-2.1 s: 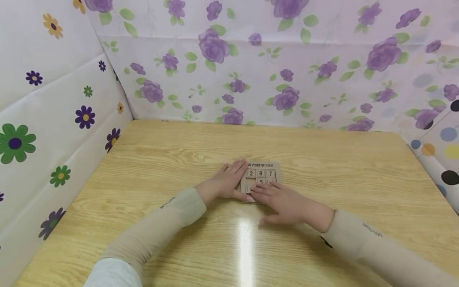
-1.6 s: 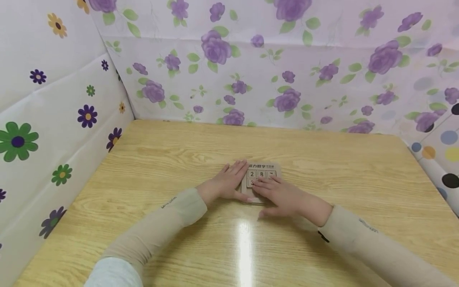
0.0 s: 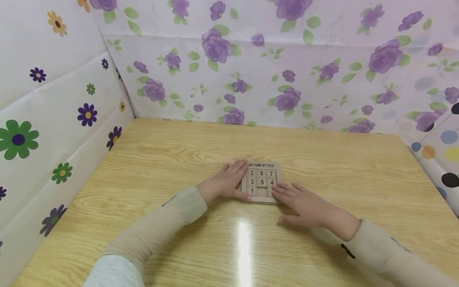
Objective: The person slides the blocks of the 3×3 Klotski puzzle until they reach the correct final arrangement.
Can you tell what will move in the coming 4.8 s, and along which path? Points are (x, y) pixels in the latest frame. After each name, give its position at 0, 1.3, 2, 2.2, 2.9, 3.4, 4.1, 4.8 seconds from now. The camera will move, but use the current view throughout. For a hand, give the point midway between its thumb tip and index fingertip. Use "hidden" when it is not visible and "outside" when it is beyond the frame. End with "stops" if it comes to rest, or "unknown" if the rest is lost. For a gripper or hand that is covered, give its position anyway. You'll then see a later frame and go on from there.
wooden number 2 tile: (252, 173) (252, 173) (252, 173) (252, 173) (252, 173) (252, 173) (252, 173) (262, 173)
wooden number 4 tile: (273, 183) (272, 184) (273, 192) stops
wooden number 6 tile: (273, 192) (263, 192) stops
right hand: (270, 203) (268, 194) (267, 185) (264, 184) (263, 190) (259, 185) (253, 183) (258, 185)

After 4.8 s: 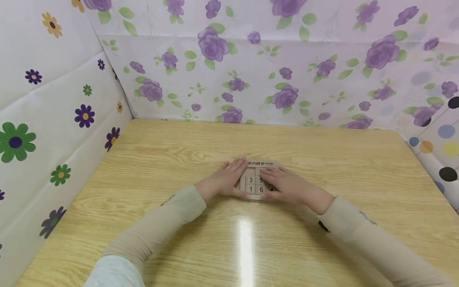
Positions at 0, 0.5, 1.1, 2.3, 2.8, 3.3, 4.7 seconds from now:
wooden number 6 tile: (261, 190) hidden hidden hidden (255, 189) (251, 189) (251, 189)
right hand: (257, 183) (247, 193) (246, 187) (254, 195) (253, 200) (254, 199) (267, 191)

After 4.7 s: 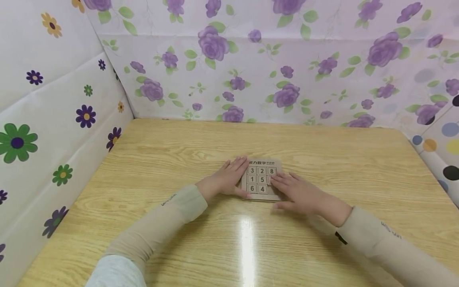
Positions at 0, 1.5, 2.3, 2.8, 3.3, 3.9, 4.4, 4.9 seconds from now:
wooden number 2 tile: (262, 171) (262, 171) (262, 171) (272, 171) hidden hidden (272, 171) (272, 171)
wooden number 3 tile: (252, 171) (252, 171) (252, 171) (252, 171) (252, 170) (261, 170) stops
wooden number 7 tile: (273, 180) (273, 189) (273, 189) (273, 189) (273, 189) (273, 189) hidden hidden
wooden number 8 tile: (272, 171) (272, 179) (272, 180) (272, 181) hidden hidden hidden hidden
right hand: (268, 191) (267, 188) (256, 183) (266, 183) (251, 182) (257, 182) (251, 192) (250, 187)

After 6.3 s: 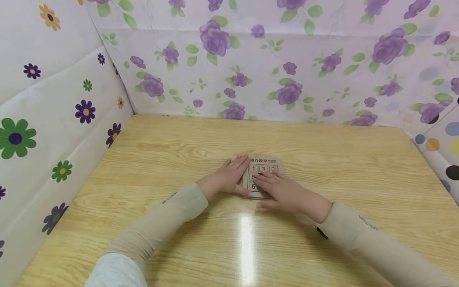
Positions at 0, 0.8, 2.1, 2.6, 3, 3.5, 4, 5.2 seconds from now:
wooden number 2 tile: (273, 169) (273, 169) (264, 169) stops
wooden number 3 tile: (263, 168) (263, 177) (263, 178) (263, 178) (263, 178) (263, 178) (263, 177) (272, 177)
wooden number 8 tile: hidden hidden hidden (273, 178) (273, 177) (273, 169) stops

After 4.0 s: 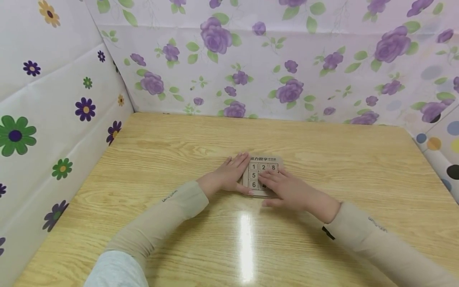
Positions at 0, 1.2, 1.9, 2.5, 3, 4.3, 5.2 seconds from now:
wooden number 5 tile: (254, 175) (254, 175) (257, 176) (264, 176) (264, 176) hidden (263, 176)

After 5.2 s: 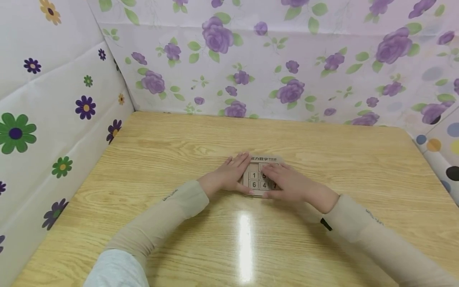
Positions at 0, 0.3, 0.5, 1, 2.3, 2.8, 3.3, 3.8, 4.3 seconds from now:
wooden number 2 tile: (263, 167) (259, 167) (255, 167) stops
wooden number 5 tile: (264, 176) (264, 176) (264, 176) (264, 176) (264, 176) (264, 176) (273, 176) (274, 176) hidden
wooden number 8 tile: hidden hidden hidden (273, 168) (264, 167) stops
right hand: (258, 181) (256, 180) (252, 180) (267, 179) (270, 180) (261, 188) (268, 189) (268, 185) (260, 179)

